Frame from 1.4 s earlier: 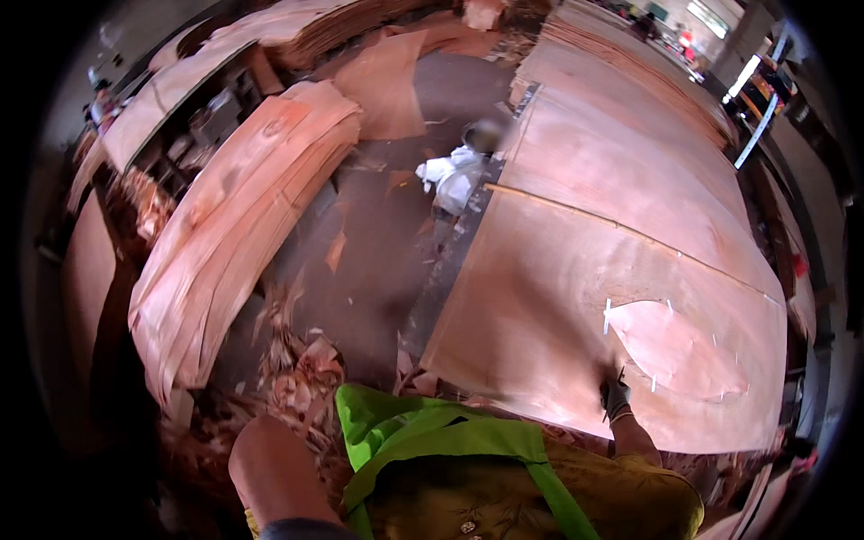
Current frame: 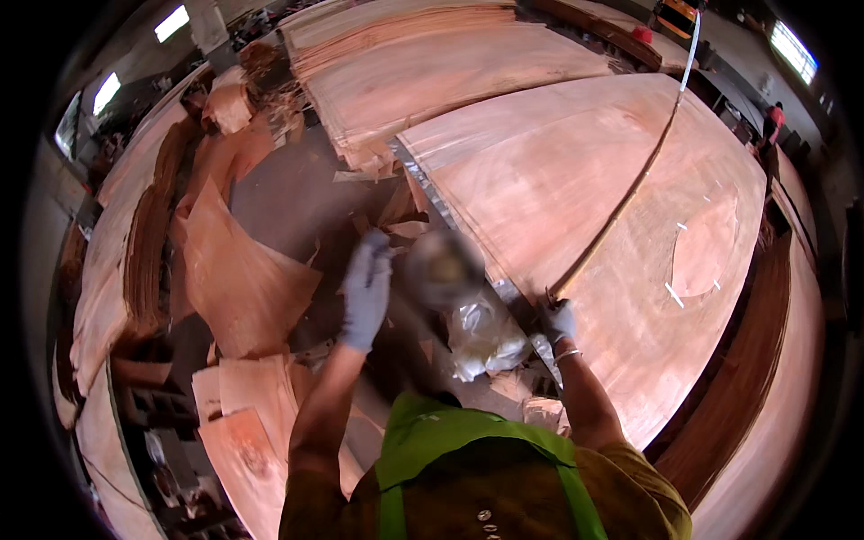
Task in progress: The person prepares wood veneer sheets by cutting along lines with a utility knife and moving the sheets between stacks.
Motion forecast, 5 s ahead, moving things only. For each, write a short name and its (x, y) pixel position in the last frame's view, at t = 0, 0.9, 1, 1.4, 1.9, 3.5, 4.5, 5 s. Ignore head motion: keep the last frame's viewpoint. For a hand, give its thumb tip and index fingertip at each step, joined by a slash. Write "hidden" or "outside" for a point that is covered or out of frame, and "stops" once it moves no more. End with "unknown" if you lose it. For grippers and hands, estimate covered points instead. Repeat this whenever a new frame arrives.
large veneer sheet with leaf-shaped patch: (621, 229) (606, 220) (614, 227) (643, 258) (664, 259) (716, 383) (755, 446) (749, 467)
long thin bamboo stick: (628, 198) (604, 138) (615, 142) (661, 92) hidden outside hidden hidden
dark utility knife: (548, 296) (570, 339) (561, 346) (534, 313) hidden outside hidden hidden
left hand: (383, 260)/(382, 241) (450, 188)/(444, 176) (462, 191)/(454, 182) (615, 212)/(613, 202) (608, 346)/(608, 342) (541, 447)/(538, 449) (662, 478)/(664, 470) (696, 522)/(697, 509)
right hand: (542, 302)/(557, 307) (559, 330)/(555, 337) (553, 334)/(548, 341) (525, 302)/(521, 303) (510, 304)/(500, 308) outside unknown

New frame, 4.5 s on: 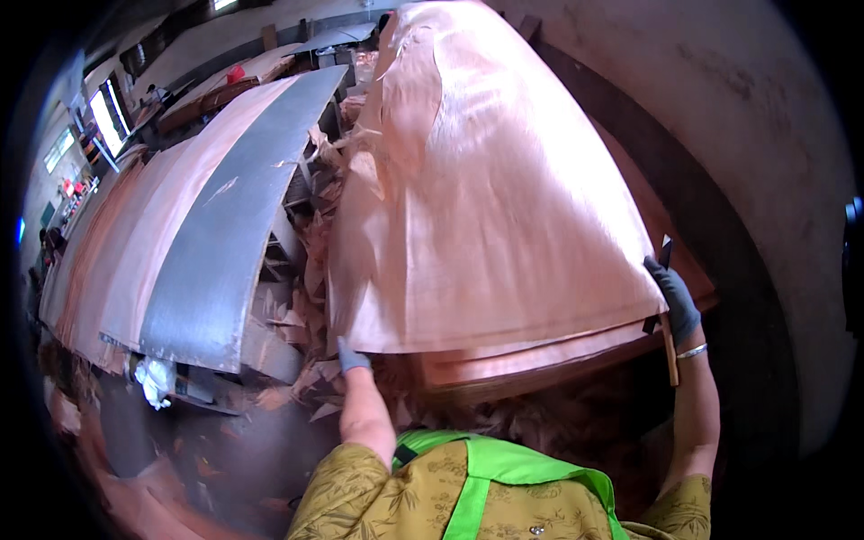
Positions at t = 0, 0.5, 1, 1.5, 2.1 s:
large veneer sheet with leaf-shaped patch: (486, 196) (563, 204) (564, 192) (571, 202) (577, 212)
long thin bamboo stick: (670, 351) (702, 333) hidden hidden hidden
dark utility knife: (666, 252) (693, 264) (694, 258) (695, 254) (693, 277)
left hand: (325, 337)/(338, 329) (367, 324)/(360, 316) (441, 294)/(423, 286) (459, 328)/(450, 325) (456, 354)/(454, 349)
right hand: (643, 256)/(629, 262) (681, 270)/(674, 273) (682, 257)/(681, 258) (692, 260)/(692, 247) (686, 282)/(688, 275)

